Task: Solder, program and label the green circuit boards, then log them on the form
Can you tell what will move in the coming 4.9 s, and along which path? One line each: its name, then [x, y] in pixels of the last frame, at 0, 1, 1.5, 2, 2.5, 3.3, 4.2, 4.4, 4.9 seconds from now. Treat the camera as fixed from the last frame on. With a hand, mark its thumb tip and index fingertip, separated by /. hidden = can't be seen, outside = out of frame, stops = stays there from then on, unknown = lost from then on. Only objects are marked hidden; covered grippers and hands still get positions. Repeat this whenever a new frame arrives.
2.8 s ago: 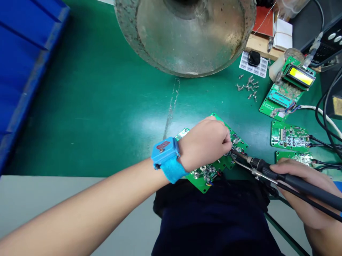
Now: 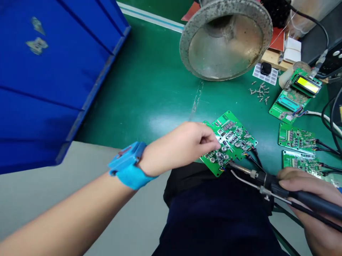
black soldering iron: [289, 191] [268, 181] stops
left hand: [218, 145]/[215, 151] [215, 149]/[214, 157] stops
right hand: [287, 193]/[283, 188] [261, 184]/[254, 178] stops

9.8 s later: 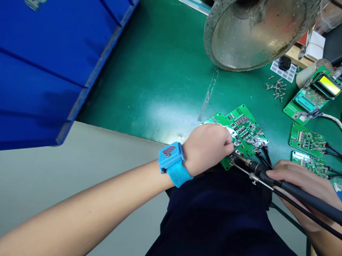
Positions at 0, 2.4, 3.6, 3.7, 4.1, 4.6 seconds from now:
black soldering iron: [284, 184] outside hidden hidden outside outside
green circuit board with black leads: [245, 129] [249, 128] [252, 127] [252, 127] [252, 127] [247, 114]
green circuit board with black leads: [226, 156] [224, 140] [224, 140] [224, 140] [226, 143] [228, 154]
left hand: [226, 144]/[223, 153] [258, 107]/[248, 112] unknown
right hand: [277, 189]/[269, 180] outside unknown

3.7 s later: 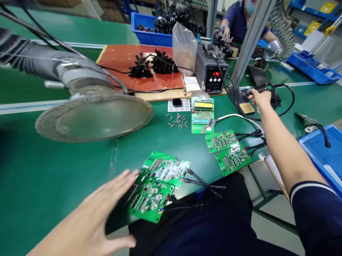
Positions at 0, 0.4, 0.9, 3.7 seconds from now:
green circuit board with black leads: [167, 169] [167, 169] [155, 162] [149, 165]
green circuit board with black leads: [149, 198] [150, 199] [147, 213] [153, 192]
white programming cable with probe: [245, 119] [245, 119] [245, 119] [235, 128]
left hand: [136, 225]/[134, 175] [150, 218]/[147, 177] [154, 230]/[146, 189] [159, 205]/[146, 173]

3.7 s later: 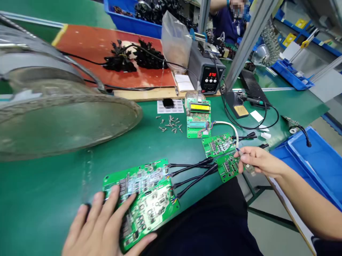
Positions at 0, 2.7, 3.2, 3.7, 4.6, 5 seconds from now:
green circuit board with black leads: [136, 179] [128, 188] stops
green circuit board with black leads: [145, 212] [130, 224] stops
white programming cable with probe: [236, 133] [197, 156] [195, 158] stops
right hand: [239, 158]/[237, 159] [140, 176]/[137, 175] [141, 176]/[139, 176] stops

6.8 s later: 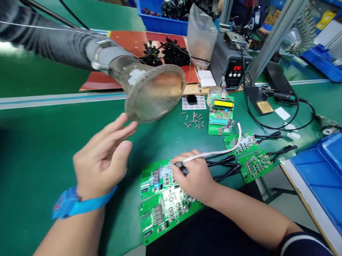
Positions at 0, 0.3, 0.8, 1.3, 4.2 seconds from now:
green circuit board with black leads: [166, 210] [166, 210] [170, 209] [173, 210] [167, 211]
white programming cable with probe: [216, 153] [216, 152] [222, 153] [215, 171] [218, 167]
fume extractor hood with grey hose: [138, 104] [151, 97] stops
right hand: [173, 165]/[170, 166] [173, 165]/[170, 166] [176, 165]/[175, 165] [188, 203]/[184, 197] [178, 198]/[175, 193]

